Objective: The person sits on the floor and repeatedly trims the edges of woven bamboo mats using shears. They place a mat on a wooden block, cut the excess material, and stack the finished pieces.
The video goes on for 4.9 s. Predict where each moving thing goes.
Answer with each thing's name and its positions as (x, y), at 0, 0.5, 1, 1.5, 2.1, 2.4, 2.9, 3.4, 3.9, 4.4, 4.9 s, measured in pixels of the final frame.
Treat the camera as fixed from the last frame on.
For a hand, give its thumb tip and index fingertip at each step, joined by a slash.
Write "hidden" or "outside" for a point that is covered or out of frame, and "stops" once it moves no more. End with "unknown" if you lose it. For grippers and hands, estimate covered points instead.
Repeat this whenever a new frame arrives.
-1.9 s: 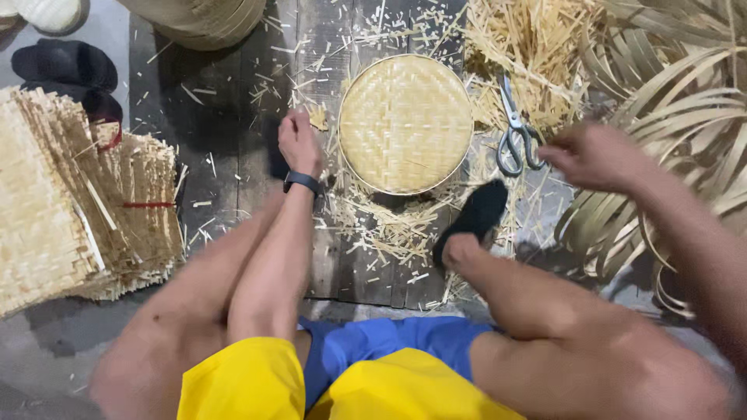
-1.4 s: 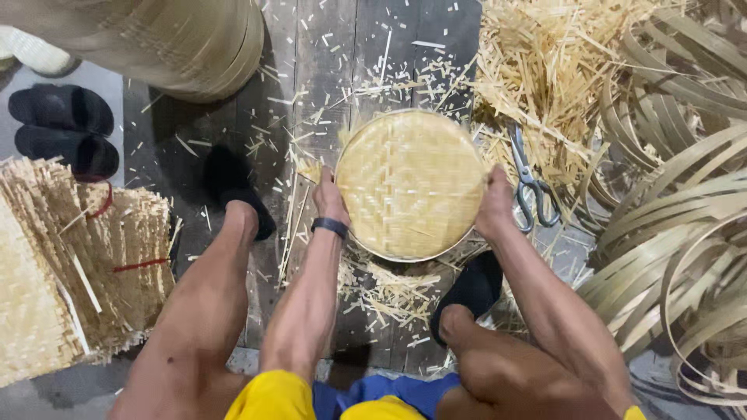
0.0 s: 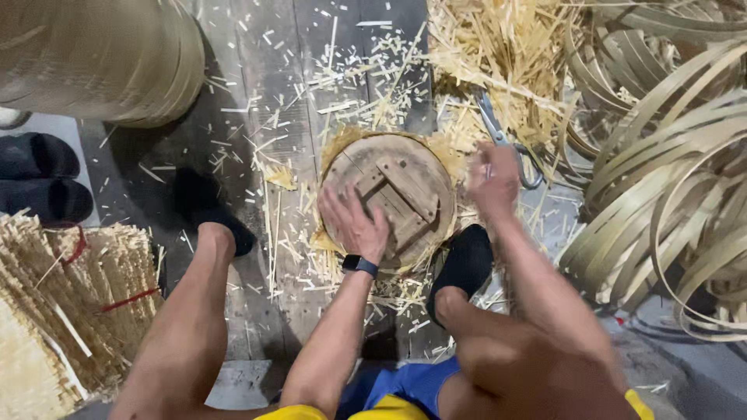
round woven bamboo tray: (386, 201) (376, 190) (372, 191) (373, 195) (378, 200) (376, 200) (372, 196) (368, 200) stops
round wooden mold block: (388, 199) (376, 190) (372, 192) (373, 195) (378, 200) (376, 200) (373, 196) (368, 200) stops
large metal shears: (502, 140) (504, 184) (457, 182) (465, 170) (459, 164) (464, 167) (454, 159) (452, 156) (450, 163) (448, 160) (444, 161)
left hand: (376, 203)/(347, 178) (413, 216)/(400, 170) (410, 215)/(401, 170) (400, 230)/(408, 184) (390, 242)/(414, 202) (380, 250)/(412, 213) (404, 238)/(382, 190) (394, 243)/(383, 194) (377, 260)/(389, 208) (405, 220)/(368, 178) (403, 231)/(382, 177)
right hand: (478, 161)/(480, 147) (503, 214)/(513, 207) (467, 203)/(485, 197) (470, 186)/(480, 169) (462, 183)/(480, 163) (475, 182)/(485, 164) (469, 184)/(476, 155) (467, 179)/(474, 160) (459, 173)/(475, 164) (455, 180)/(473, 158) (452, 175)/(466, 158)

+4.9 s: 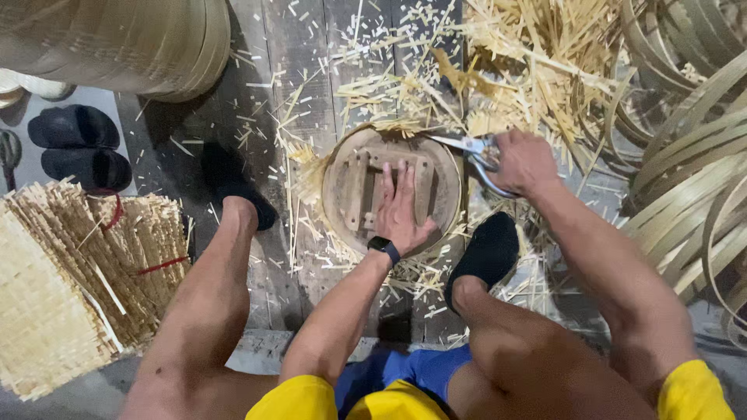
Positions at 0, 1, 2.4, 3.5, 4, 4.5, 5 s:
round woven bamboo tray: (391, 191) (391, 193) (392, 194) (391, 199) (390, 200) (400, 204) (397, 208)
round wooden mold block: (391, 191) (391, 193) (392, 194) (391, 199) (390, 200) (400, 206) (397, 211)
large metal shears: (476, 146) (457, 146) (471, 149) (458, 143) (578, 71) (546, 120) (546, 120)
ragged woven bamboo offcut: hidden hidden (512, 119) (448, 159) (636, 24) (651, 52) (651, 52)
left hand: (429, 220)/(408, 164) (408, 246)/(424, 195) (425, 246)/(413, 193) (382, 257)/(413, 215) (394, 254)/(411, 217) (417, 148)/(413, 141) (418, 146)/(410, 138)
right hand: (485, 162)/(501, 143) (472, 163)/(494, 147) (486, 161)/(507, 143) (476, 154)/(484, 134) (550, 99)/(565, 106) (452, 193)/(461, 189) (451, 192)/(460, 195)

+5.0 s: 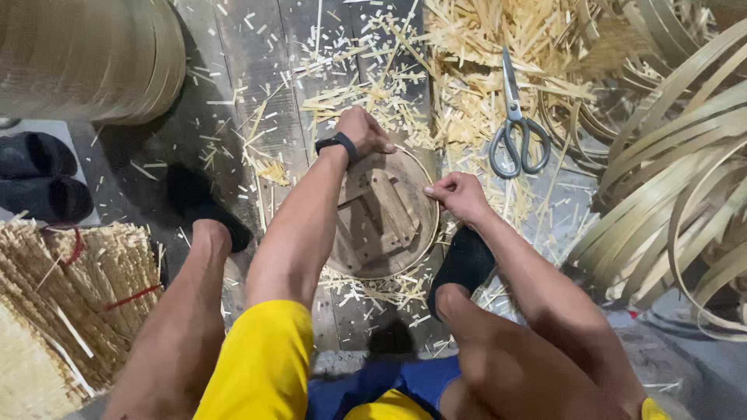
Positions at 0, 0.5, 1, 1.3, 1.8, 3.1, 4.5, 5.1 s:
round woven bamboo tray: (373, 210) (369, 206) (371, 198) (377, 165) (376, 167) (347, 151) outside outside
round wooden mold block: (373, 212) (369, 207) (371, 199) (377, 165) (376, 167) (442, 164) (388, 146) (388, 146)
left hand: (390, 146)/(381, 138) (329, 156)/(320, 156) (305, 199)/(304, 206) (339, 221)/(333, 218) (358, 234)/(354, 233) (248, 120)/(261, 131) outside outside
right hand: (426, 189)/(436, 192) (427, 205)/(436, 201) (430, 196)/(438, 194) (443, 177)/(450, 172) (438, 185)/(449, 184) (475, 183)/(440, 180) (463, 196)/(465, 197) (462, 193)/(464, 197)

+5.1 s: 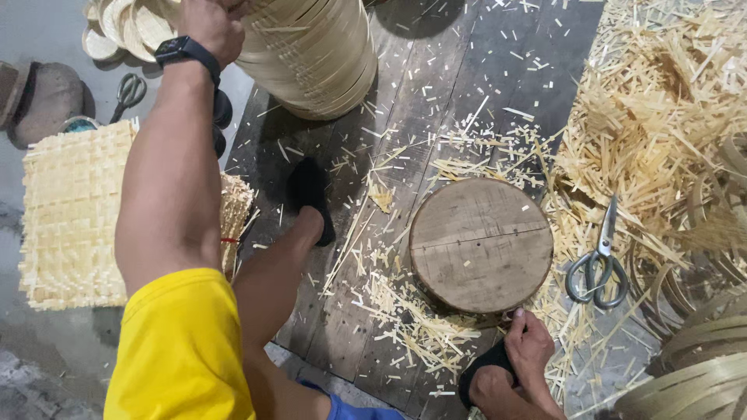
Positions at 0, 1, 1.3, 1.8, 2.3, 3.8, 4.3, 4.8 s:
square woven bamboo mat: (93, 216) (77, 216) (131, 197) (210, 193) (485, 266) (480, 265) (507, 273) (507, 273)
left hand: (229, 21)/(240, 11) (144, 234)/(140, 241) (178, 238)/(180, 236) (188, 278)/(207, 246) (414, 283)/(419, 284) (408, 252)/(398, 243) (415, 232)/(386, 205) (569, 285)/(578, 237)
right hand: (519, 313)/(517, 318) (519, 310)/(514, 314) (518, 308)/(513, 312) (526, 301)/(518, 307) (542, 305)/(545, 304) (467, 307)/(481, 276) outside outside

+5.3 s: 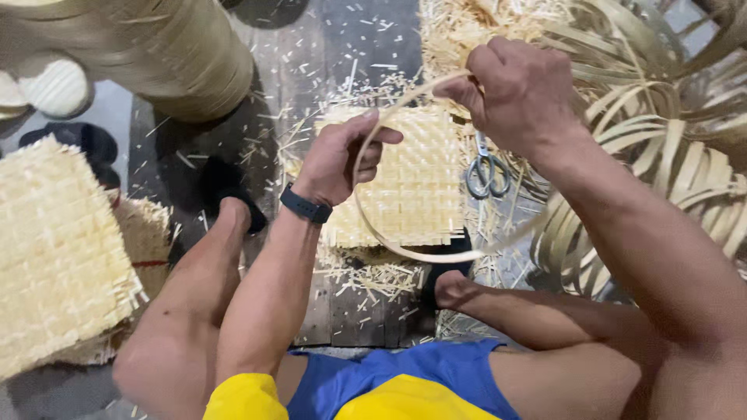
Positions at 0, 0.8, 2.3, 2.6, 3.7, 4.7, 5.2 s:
bamboo hoop: (458, 166) (424, 185) (429, 201) (433, 186) (390, 102) (415, 191) (394, 141)
left hand: (371, 111)/(391, 132) (350, 124)/(351, 156) (370, 127)/(371, 156) (364, 130)/(365, 160) (278, 124)/(297, 138) (339, 135)/(330, 153) (292, 132)/(311, 148)
right hand: (432, 105)/(485, 93) (425, 99)/(452, 119) (376, 144)/(429, 141) (394, 126)/(445, 126) (501, 94)/(488, 77) (460, 126)/(454, 117) (484, 109)/(474, 93)

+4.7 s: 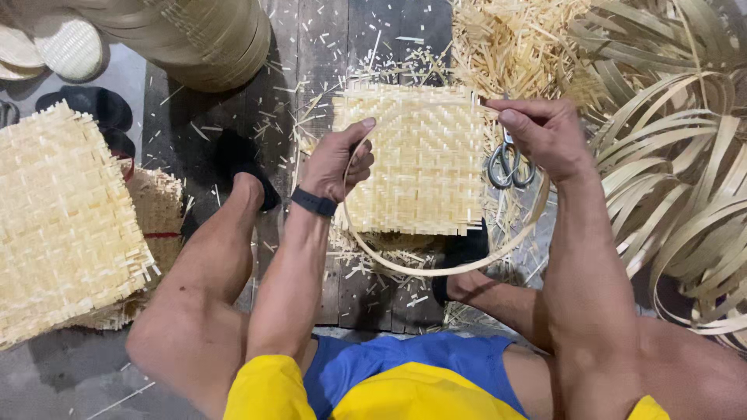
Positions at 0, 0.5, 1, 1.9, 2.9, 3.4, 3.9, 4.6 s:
bamboo hoop: (444, 184) (425, 131) (435, 178) (405, 171) (410, 172) (406, 175) (411, 174) (404, 176)
left hand: (369, 120)/(358, 138) (320, 114)/(338, 132) (330, 122)/(330, 142) (341, 165)/(337, 162) (349, 173)/(342, 171) (346, 176)/(339, 175) (400, 121)/(398, 121) (397, 118)/(391, 130)
right hand: (499, 119)/(493, 109) (527, 102)/(516, 84) (495, 129)/(487, 110) (467, 168)/(473, 159) (471, 172)/(477, 168) (466, 175)/(469, 174) (375, 239)/(376, 201) (412, 116)/(420, 136)

